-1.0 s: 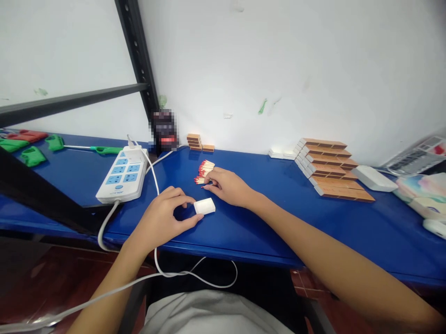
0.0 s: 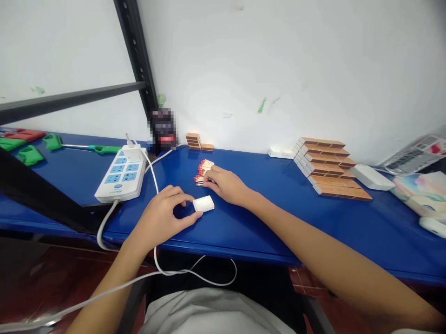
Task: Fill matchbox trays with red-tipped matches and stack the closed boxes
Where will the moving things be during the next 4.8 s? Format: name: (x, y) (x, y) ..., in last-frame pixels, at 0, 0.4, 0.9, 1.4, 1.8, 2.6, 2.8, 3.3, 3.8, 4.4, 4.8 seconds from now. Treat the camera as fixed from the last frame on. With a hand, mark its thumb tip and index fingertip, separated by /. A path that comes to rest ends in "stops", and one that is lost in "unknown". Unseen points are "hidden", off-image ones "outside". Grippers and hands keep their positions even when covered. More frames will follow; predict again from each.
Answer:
red-tipped match: (203, 184) (205, 187) (201, 201) hidden hidden hidden hidden hidden hidden hidden hidden
red-tipped match: hidden hidden hidden hidden hidden hidden hidden (200, 181) (201, 186) (200, 198) (199, 202)
right hand: (203, 183)/(205, 185) (209, 186)/(211, 188) (203, 201)/(205, 202) (206, 183)/(203, 183) (205, 184)/(207, 186) (205, 190)/(202, 190) (205, 184)/(199, 182) (205, 184)/(199, 184) (203, 184)/(207, 187) (203, 200)/(203, 198) (206, 197)/(207, 199)

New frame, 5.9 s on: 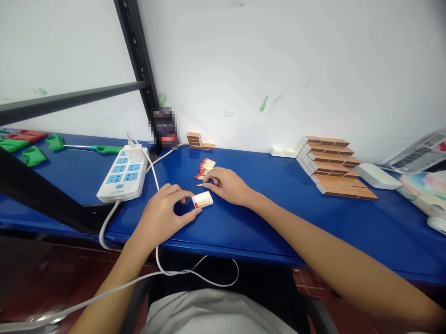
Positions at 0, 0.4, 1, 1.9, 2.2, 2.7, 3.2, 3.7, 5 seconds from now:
red-tipped match: (201, 185) (201, 187) (202, 190) (201, 196) hidden hidden hidden hidden hidden
right hand: (205, 184)/(206, 185) (206, 186)/(201, 184) (207, 186)/(207, 189) (206, 190)/(207, 194) (206, 191)/(206, 194) (207, 183)/(200, 179) (208, 182)/(201, 179) (212, 179)/(213, 179) (207, 181)/(208, 183)

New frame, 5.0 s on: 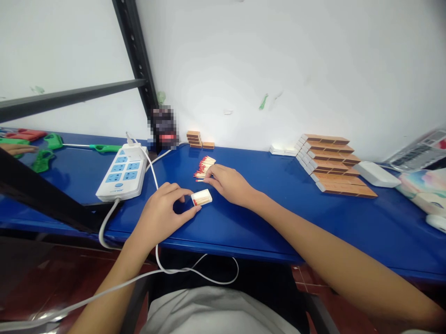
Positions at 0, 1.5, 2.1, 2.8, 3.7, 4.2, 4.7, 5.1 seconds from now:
red-tipped match: hidden hidden (201, 179) (202, 182) (197, 184) (200, 190) (200, 195) hidden
right hand: (206, 180)/(208, 182) (208, 181)/(201, 180) (205, 180)/(199, 180) (212, 183)/(207, 185) (203, 184)/(204, 186) (210, 186)/(211, 188) (206, 192)/(207, 195) (207, 179)/(206, 182)

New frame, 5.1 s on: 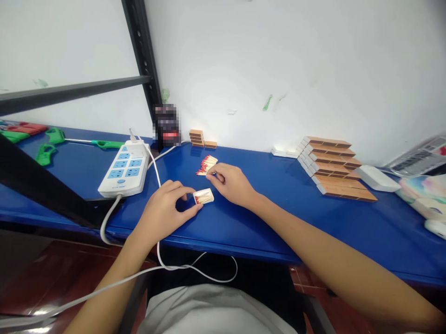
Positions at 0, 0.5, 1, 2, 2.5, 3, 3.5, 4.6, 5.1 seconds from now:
right hand: (209, 178)/(207, 181) (209, 177)/(203, 177) (208, 180)/(210, 183) (212, 179)/(207, 178) (213, 176)/(215, 179) (218, 175)/(217, 176) (214, 179)/(214, 180) stops

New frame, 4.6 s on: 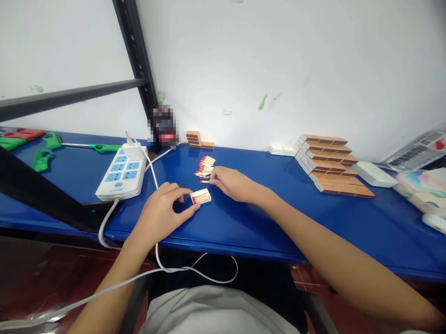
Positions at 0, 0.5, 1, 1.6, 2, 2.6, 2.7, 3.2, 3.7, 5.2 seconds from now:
red-tipped match: hidden hidden (206, 178) (206, 179) (206, 179) (201, 194) (201, 196) hidden hidden hidden
right hand: (211, 181)/(213, 185) (211, 181)/(210, 183) (215, 177)/(215, 178) (211, 178)/(212, 178) (213, 177)/(213, 179) (208, 192)/(208, 194) (206, 192)/(206, 193) (210, 179)/(211, 181) (202, 180)/(206, 181) (204, 174)/(206, 175)

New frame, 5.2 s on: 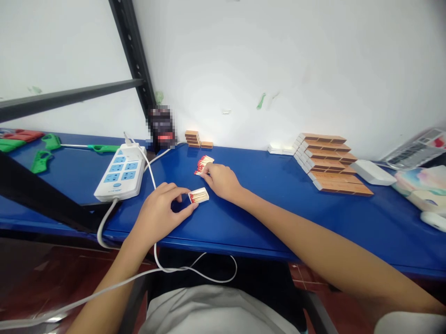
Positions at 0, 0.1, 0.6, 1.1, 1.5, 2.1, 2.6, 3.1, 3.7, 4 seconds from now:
red-tipped match: (199, 173) (199, 174) (199, 175) (199, 186) (196, 194) hidden hidden hidden hidden hidden
red-tipped match: hidden hidden hidden hidden hidden hidden (201, 173) (200, 179) (199, 192) (197, 194)
right hand: (203, 174)/(205, 176) (203, 174)/(204, 176) (203, 174)/(204, 176) (206, 184)/(208, 184) (201, 192)/(203, 193) (210, 174)/(212, 176) (207, 173)/(206, 174) (208, 178)/(208, 180) (207, 191)/(209, 193) (205, 193)/(208, 195)

